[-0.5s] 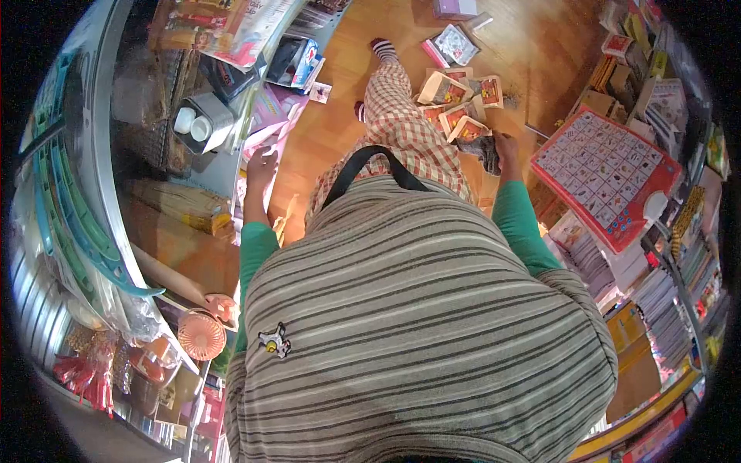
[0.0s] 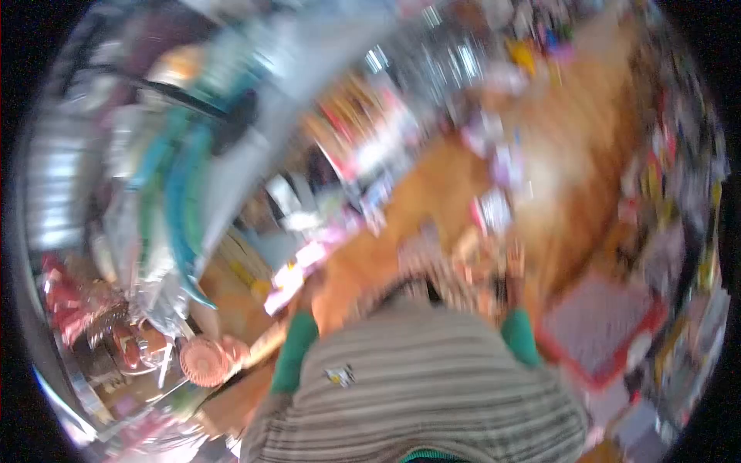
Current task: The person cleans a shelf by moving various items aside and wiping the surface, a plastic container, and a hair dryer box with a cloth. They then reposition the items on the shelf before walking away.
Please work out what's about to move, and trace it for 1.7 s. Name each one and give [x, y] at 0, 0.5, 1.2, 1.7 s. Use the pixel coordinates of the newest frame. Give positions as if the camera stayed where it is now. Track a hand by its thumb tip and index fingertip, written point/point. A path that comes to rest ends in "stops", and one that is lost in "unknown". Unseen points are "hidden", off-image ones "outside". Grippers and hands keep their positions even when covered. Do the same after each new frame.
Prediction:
dark gray cloth: [500, 294] [486, 234] hidden hidden
left hand: [329, 268]/[324, 263] [339, 281]/[332, 278] [342, 271]/[340, 274] [340, 277]/[335, 274]
right hand: [514, 271]/[512, 265] [489, 213]/[493, 216] [489, 225]/[496, 230] [484, 224]/[490, 225]

